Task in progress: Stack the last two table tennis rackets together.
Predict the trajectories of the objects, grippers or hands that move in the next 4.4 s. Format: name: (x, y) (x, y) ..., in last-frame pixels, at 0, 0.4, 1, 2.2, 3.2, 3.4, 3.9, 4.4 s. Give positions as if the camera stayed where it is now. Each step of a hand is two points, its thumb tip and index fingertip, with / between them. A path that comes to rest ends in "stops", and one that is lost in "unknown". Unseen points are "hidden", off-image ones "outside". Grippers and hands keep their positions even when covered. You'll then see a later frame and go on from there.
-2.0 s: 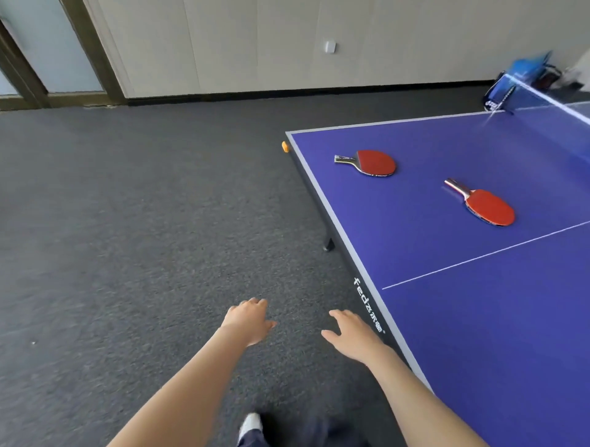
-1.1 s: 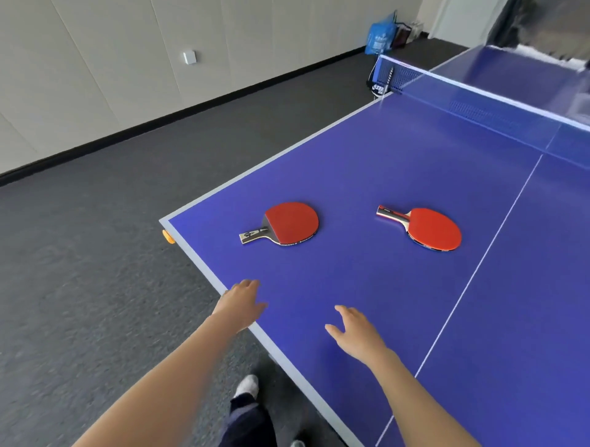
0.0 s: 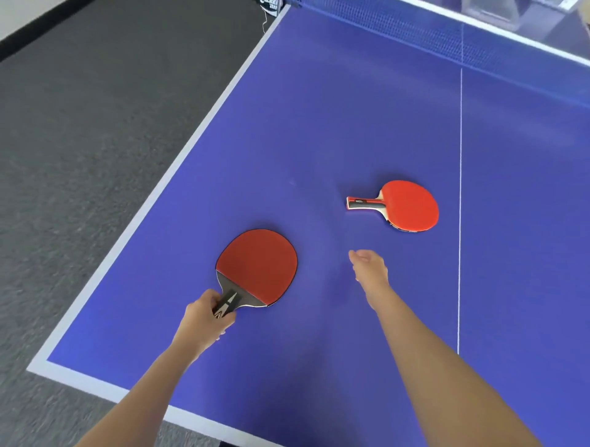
dark red racket with black handle: (253, 274) (262, 243) (264, 229) (277, 286) (259, 292) (258, 291) (273, 293) (365, 314)
bright red racket with red-striped handle: (402, 206) (402, 206) (402, 206) (322, 290) (294, 290) (295, 290) (310, 299) (398, 336)
left hand: (231, 315)/(223, 309) (257, 285)/(246, 282) (262, 268)/(251, 267) (289, 335)/(272, 330) (287, 335)/(280, 334) (293, 340)/(278, 327) (303, 353)/(291, 337) (382, 399)/(371, 371)
right hand: (353, 255)/(353, 265) (357, 199)/(355, 210) (368, 198)/(370, 202) (298, 337)/(313, 337) (296, 335)/(295, 336) (321, 315)/(323, 319) (328, 316)/(328, 314) (419, 370)/(418, 367)

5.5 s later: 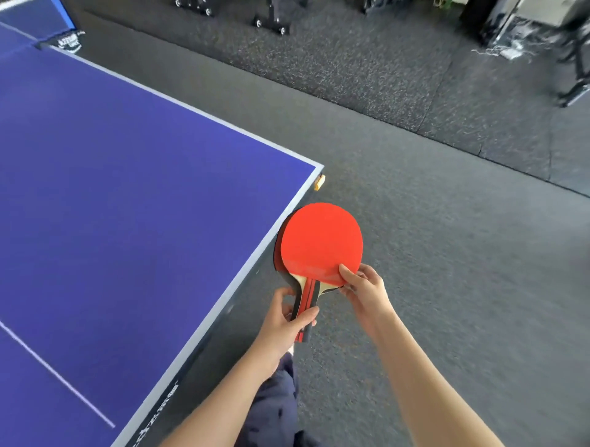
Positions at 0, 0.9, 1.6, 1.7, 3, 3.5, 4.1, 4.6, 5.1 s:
dark red racket with black handle: (278, 253) (349, 139) (285, 115) (276, 113) (141, 59) (104, 40) (54, 29) (8, 55) (14, 92)
bright red racket with red-striped handle: (319, 253) (395, 105) (313, 68) (303, 64) (148, 8) outside outside outside outside
left hand: (318, 308)/(303, 293) (400, 129)/(388, 128) (334, 77)/(325, 83) (324, 71)/(315, 77) (167, 7)/(159, 17) outside outside outside outside
right hand: (339, 268)/(342, 265) (408, 112)/(408, 117) (325, 67)/(323, 71) (314, 64)/(312, 67) (158, 2)/(159, 7) outside outside outside outside

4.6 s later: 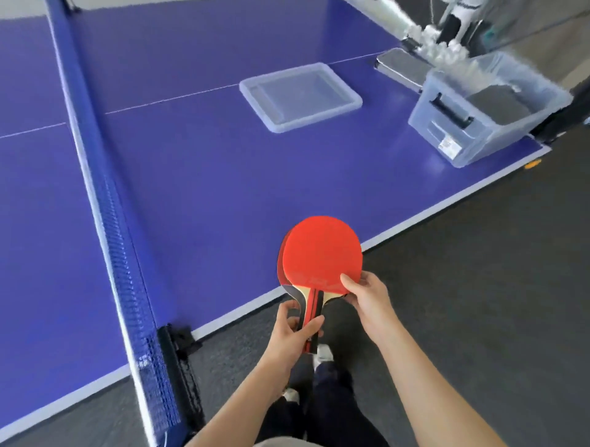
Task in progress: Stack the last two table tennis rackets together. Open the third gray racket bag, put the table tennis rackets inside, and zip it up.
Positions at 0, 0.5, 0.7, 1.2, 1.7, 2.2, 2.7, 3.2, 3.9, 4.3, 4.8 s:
dark red racket with black handle: (281, 265) (200, 252) (188, 256) (179, 266) (178, 263) (204, 264) stops
bright red racket with red-striped handle: (321, 265) (233, 231) (217, 232) (205, 240) (206, 241) (200, 241) stops
left hand: (323, 317)/(304, 304) (251, 264)/(235, 264) (237, 255)/(222, 264) (220, 267)/(207, 271) (224, 270)/(200, 276) (267, 251)/(244, 231) (405, 197)/(387, 173) (474, 141)/(456, 122) (466, 68)/(446, 55) (462, 43)/(439, 42) (428, 48)/(409, 57)
right hand: (340, 273)/(344, 269) (252, 226)/(256, 225) (235, 226)/(241, 225) (221, 233)/(228, 232) (232, 242)/(241, 233) (296, 223)/(299, 208) (438, 201)/(443, 182) (518, 160)/(527, 144) (499, 76)/(502, 65) (482, 49)/(481, 40) (453, 44)/(452, 40)

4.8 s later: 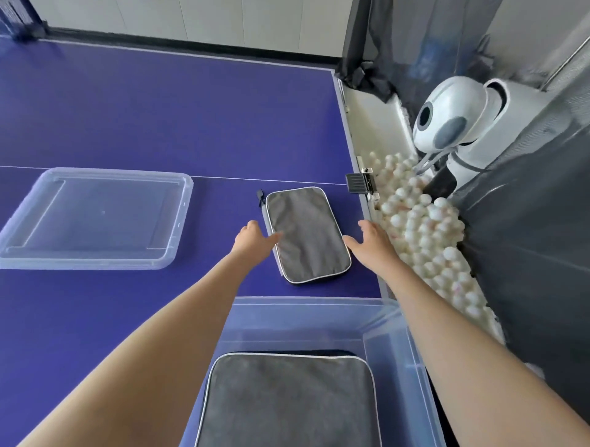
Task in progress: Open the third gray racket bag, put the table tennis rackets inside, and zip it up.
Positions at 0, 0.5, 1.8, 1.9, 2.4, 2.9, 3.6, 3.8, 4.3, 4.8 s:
gray zippered racket bag: (307, 234) (308, 236) (126, 232) (65, 270) outside outside outside outside outside outside
left hand: (280, 230)/(256, 228) (280, 227)/(257, 225) (47, 233)/(7, 213) outside outside outside outside outside outside outside
right hand: (345, 236)/(361, 224) (325, 225)/(341, 219) (175, 205)/(203, 171) (119, 236)/(152, 197) outside outside outside outside outside outside

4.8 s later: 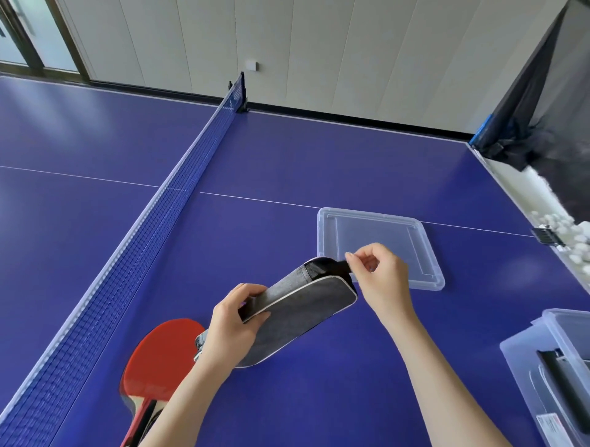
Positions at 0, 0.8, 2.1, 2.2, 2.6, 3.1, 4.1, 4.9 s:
gray zippered racket bag: (284, 312) (327, 328) (335, 282) (343, 280) (345, 271) (337, 281) (344, 349) (358, 349)
left hand: (266, 311)/(269, 295) (286, 310)/(280, 286) (284, 278)/(277, 272) (291, 277)/(284, 272) (298, 275)/(286, 278) (305, 284)/(292, 290) (302, 332)/(281, 311) (313, 370)/(318, 339)
right hand: (349, 254)/(353, 263) (403, 268)/(402, 265) (401, 370)/(395, 371) (394, 374)/(389, 374) (381, 368)/(374, 369) (356, 362)/(354, 367) (387, 342)/(381, 338) (399, 348)/(392, 350)

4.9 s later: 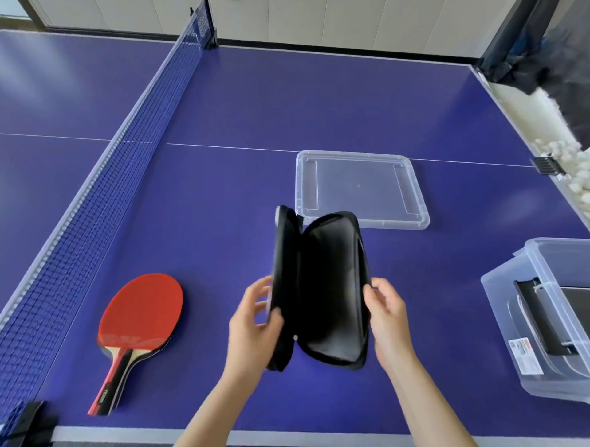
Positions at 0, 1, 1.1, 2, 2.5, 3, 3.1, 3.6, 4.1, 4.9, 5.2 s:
dark red racket with black handle: (140, 357) (140, 357) (140, 357) (140, 357) (140, 359) (159, 348) (180, 341) (313, 347) (343, 335) stops
bright red racket with red-striped handle: (138, 322) (138, 322) (138, 322) (138, 322) (140, 322) (153, 310) (175, 302) (326, 310) (354, 302) stops
gray zippered racket bag: (313, 290) (309, 323) stops
left hand: (274, 313)/(277, 284) (294, 334)/(279, 308) (291, 334)/(277, 308) (125, 318)/(100, 310) (117, 314)/(108, 313) (128, 304)/(120, 301) (150, 297)/(143, 293) (304, 303)/(291, 304) (333, 295)/(318, 296) (283, 304)/(263, 296) (235, 338)/(213, 338)
right hand: (365, 287)/(357, 289) (332, 325)/(342, 301) (335, 328)/(344, 303) (237, 317)/(242, 302) (170, 312)/(179, 306) (188, 303)/(195, 287) (209, 300)/(215, 283) (358, 310)/(360, 297) (386, 297)/(385, 288) (396, 316)/(398, 310) (390, 335)/(395, 324)

